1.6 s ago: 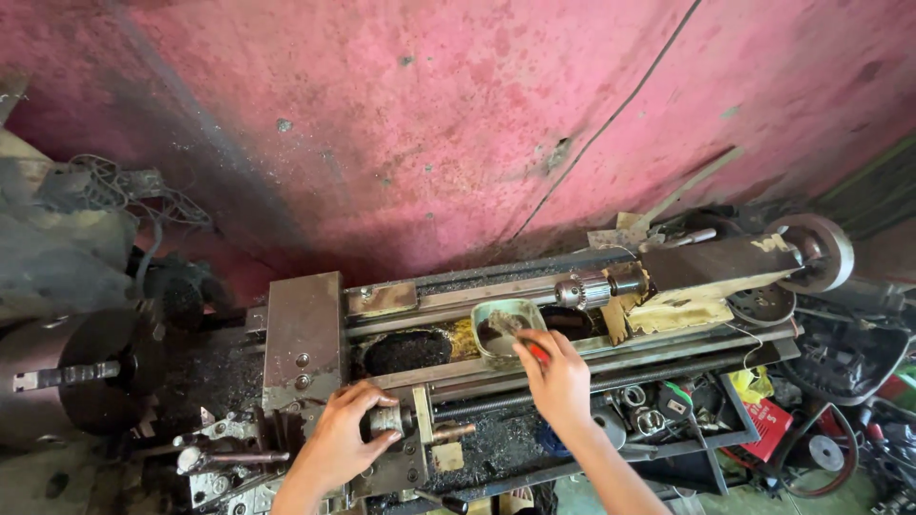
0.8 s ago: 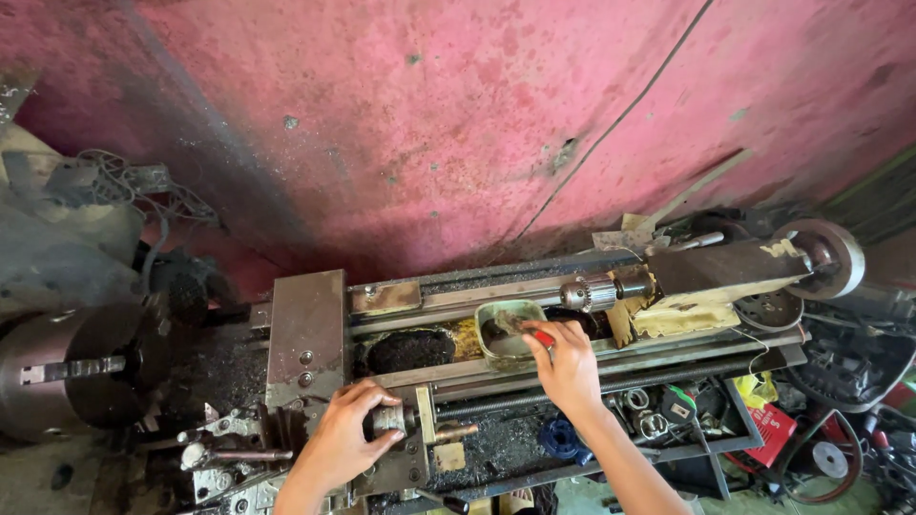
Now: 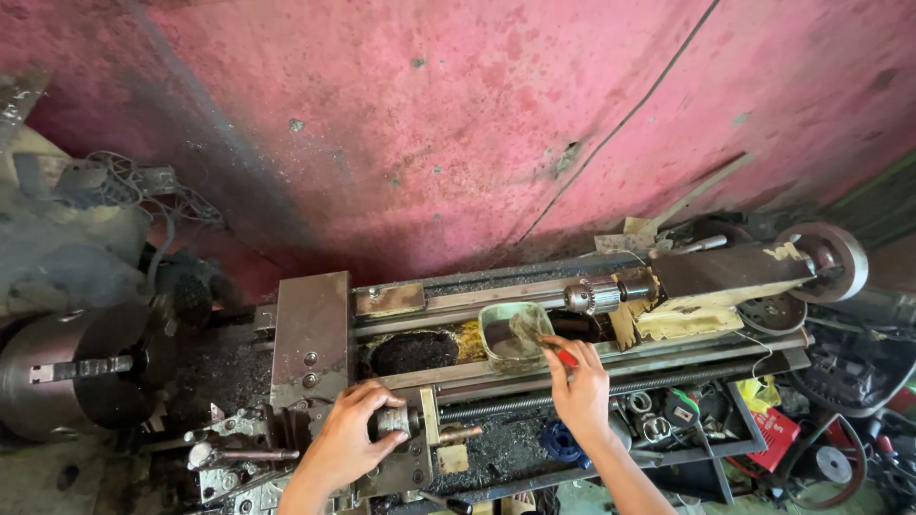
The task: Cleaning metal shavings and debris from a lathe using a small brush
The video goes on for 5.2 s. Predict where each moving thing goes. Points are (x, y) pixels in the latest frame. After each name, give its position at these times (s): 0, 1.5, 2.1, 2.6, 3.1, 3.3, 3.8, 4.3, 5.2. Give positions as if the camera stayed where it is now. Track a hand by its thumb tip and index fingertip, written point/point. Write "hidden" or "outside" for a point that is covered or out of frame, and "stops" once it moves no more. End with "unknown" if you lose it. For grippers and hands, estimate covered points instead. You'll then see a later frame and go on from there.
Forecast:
small red-handled brush: (548, 345) (463, 436) (462, 448) (456, 408) (458, 427) (460, 419) (468, 404) (443, 407) (445, 401)
left hand: (404, 441)/(402, 407) (405, 440)/(404, 404) (404, 440)/(405, 406) (406, 447)/(399, 405) (411, 451)/(402, 398) (414, 446)/(406, 393) (410, 441)/(406, 394) (412, 440)/(389, 387) (410, 445)/(399, 403)
right hand: (550, 353)/(550, 340) (466, 441)/(466, 430) (460, 454)/(464, 443) (459, 413)/(459, 400) (460, 436)/(460, 425) (463, 429)/(464, 418) (471, 410)/(469, 397) (452, 408)/(449, 400) (449, 400)/(449, 393)

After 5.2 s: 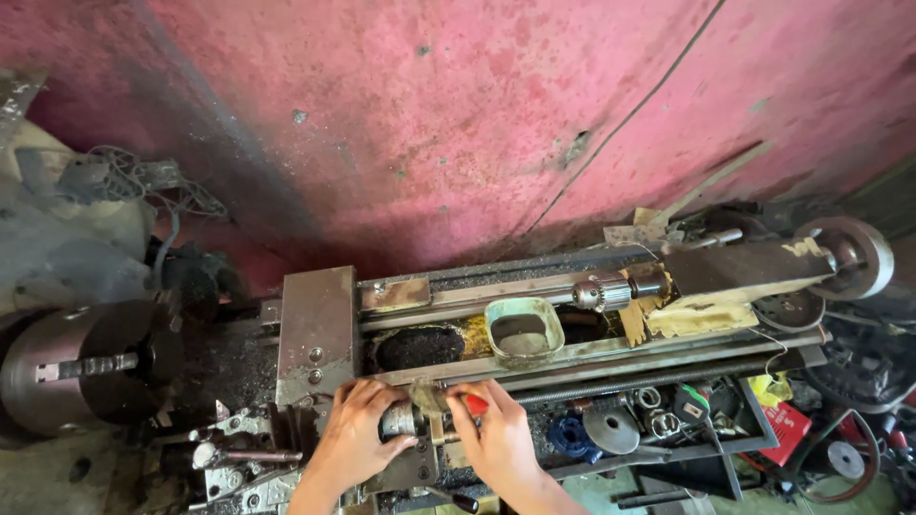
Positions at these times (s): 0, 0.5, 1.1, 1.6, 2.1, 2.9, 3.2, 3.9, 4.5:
small red-handled brush: (449, 401) (454, 436) (463, 377) (479, 426) (464, 373) (466, 368) (467, 414) (436, 391) (441, 435)
right hand: (454, 400)/(454, 393) (461, 435)/(459, 428) (469, 369)/(469, 371) (487, 414)/(487, 420) (470, 370)/(469, 369) (472, 365)/(474, 365) (469, 403)/(471, 406) (439, 391)/(440, 381) (444, 439)/(443, 429)

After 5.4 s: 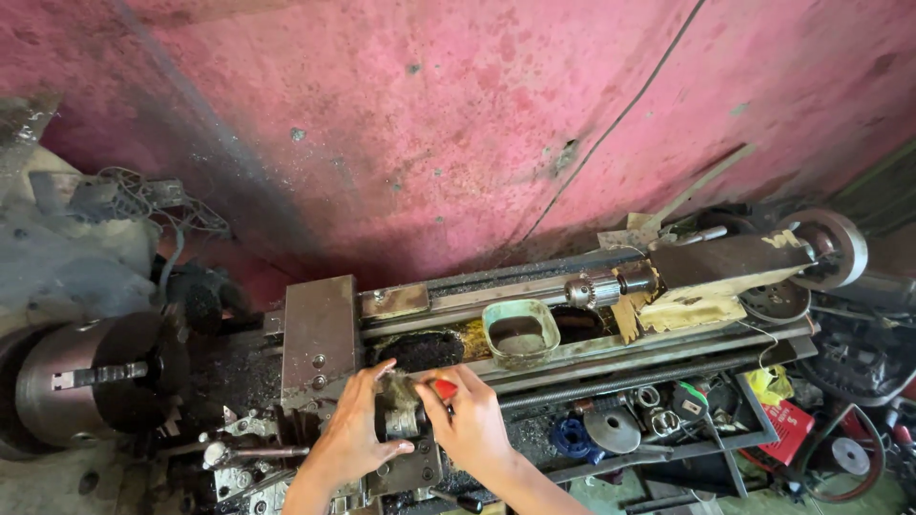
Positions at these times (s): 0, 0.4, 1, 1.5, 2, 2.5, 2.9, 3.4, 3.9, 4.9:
small red-handled brush: (421, 389) (456, 404) (452, 375) (450, 446) (446, 400) (453, 416) (444, 413) (458, 428) (466, 395) (470, 423)
left hand: (412, 450)/(391, 361) (413, 456)/(398, 365) (413, 453)/(398, 365) (411, 462)/(408, 380) (412, 446)/(405, 397) (415, 444)/(409, 401) (414, 442)/(403, 397) (414, 446)/(409, 401) (416, 447)/(407, 397) (419, 441)/(415, 394)
right hand: (422, 387)/(424, 381) (463, 393)/(462, 390) (459, 372)/(458, 369) (455, 445)/(453, 436) (450, 395)/(453, 395) (459, 403)/(463, 405) (448, 409)/(450, 408) (462, 419)/(464, 418) (472, 391)/(472, 388) (472, 417)/(474, 418)

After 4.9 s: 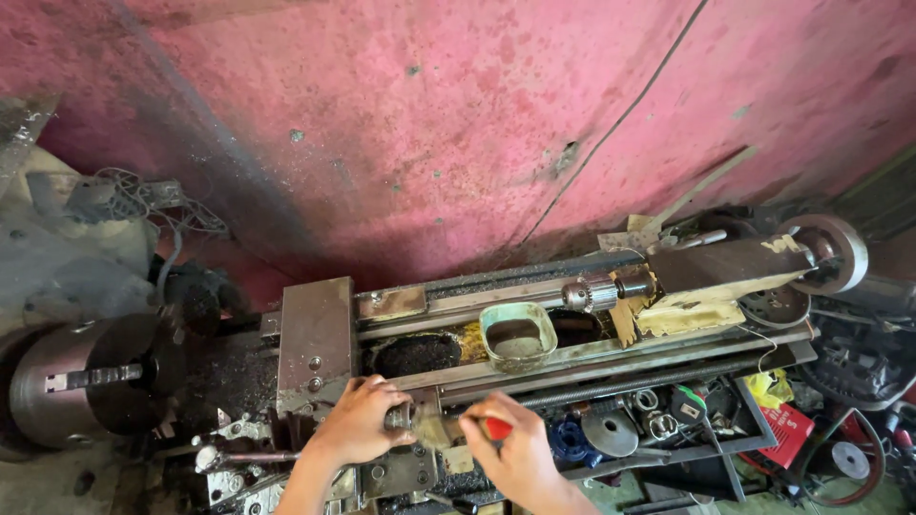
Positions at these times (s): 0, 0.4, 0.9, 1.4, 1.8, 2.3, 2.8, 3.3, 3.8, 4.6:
small red-handled brush: (464, 428) (492, 426) (529, 417) (525, 409) (505, 413) (482, 421) (468, 416) (461, 467) (459, 437) (460, 456)
right hand: (466, 421)/(468, 422) (497, 423)/(495, 422) (536, 414)/(537, 414) (532, 402)/(533, 404) (515, 410)/(509, 406) (486, 428)/(485, 416) (469, 428)/(469, 414) (453, 478)/(461, 474) (451, 458)/(459, 441) (453, 474)/(463, 464)

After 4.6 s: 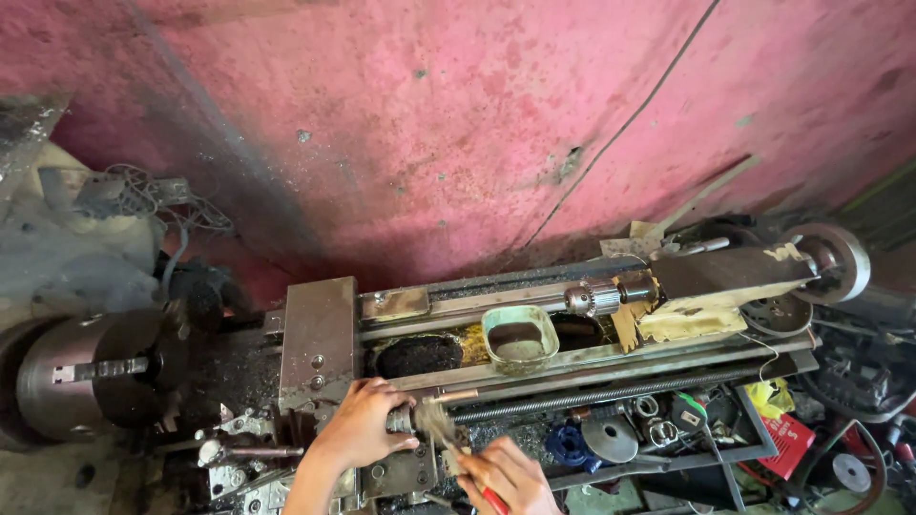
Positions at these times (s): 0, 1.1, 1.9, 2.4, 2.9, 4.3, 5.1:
small red-handled brush: (461, 456) (460, 395) (475, 406) (470, 440) (463, 403) (450, 455) (451, 446)
right hand: (453, 474)/(463, 464) (464, 399)/(463, 389) (476, 412)/(478, 401) (473, 444)/(477, 446) (463, 404)/(467, 399) (444, 464)/(452, 454) (444, 454)/(452, 442)

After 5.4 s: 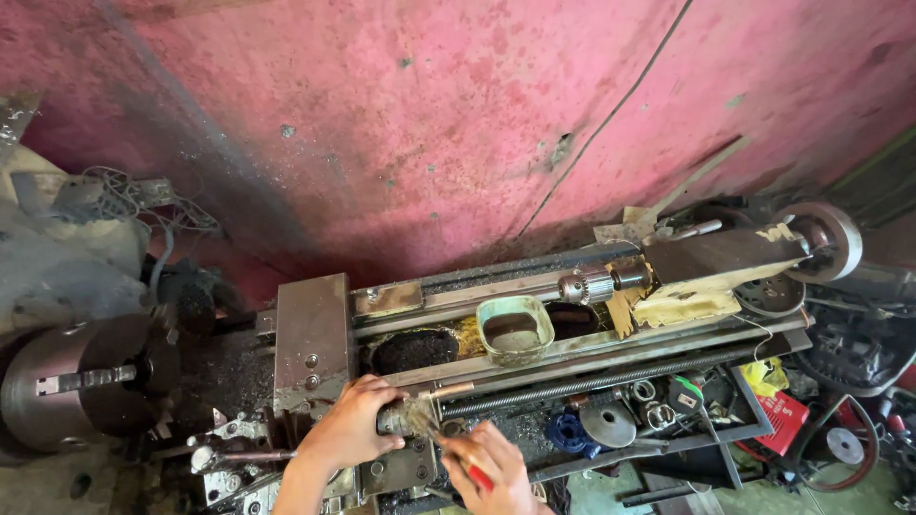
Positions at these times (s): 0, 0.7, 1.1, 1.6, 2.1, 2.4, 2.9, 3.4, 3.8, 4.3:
small red-handled brush: (448, 446) (451, 465) (455, 468) (509, 435) (517, 341) (516, 338) (524, 343) (526, 359) (473, 430) (464, 463)
right hand: (443, 456)/(449, 448) (446, 479)/(453, 469) (449, 478)/(456, 468) (521, 445)/(517, 441) (513, 354)/(518, 337) (516, 345)/(520, 330) (522, 351)/(533, 341) (539, 368)/(534, 351) (481, 443)/(481, 429) (459, 468)/(464, 460)

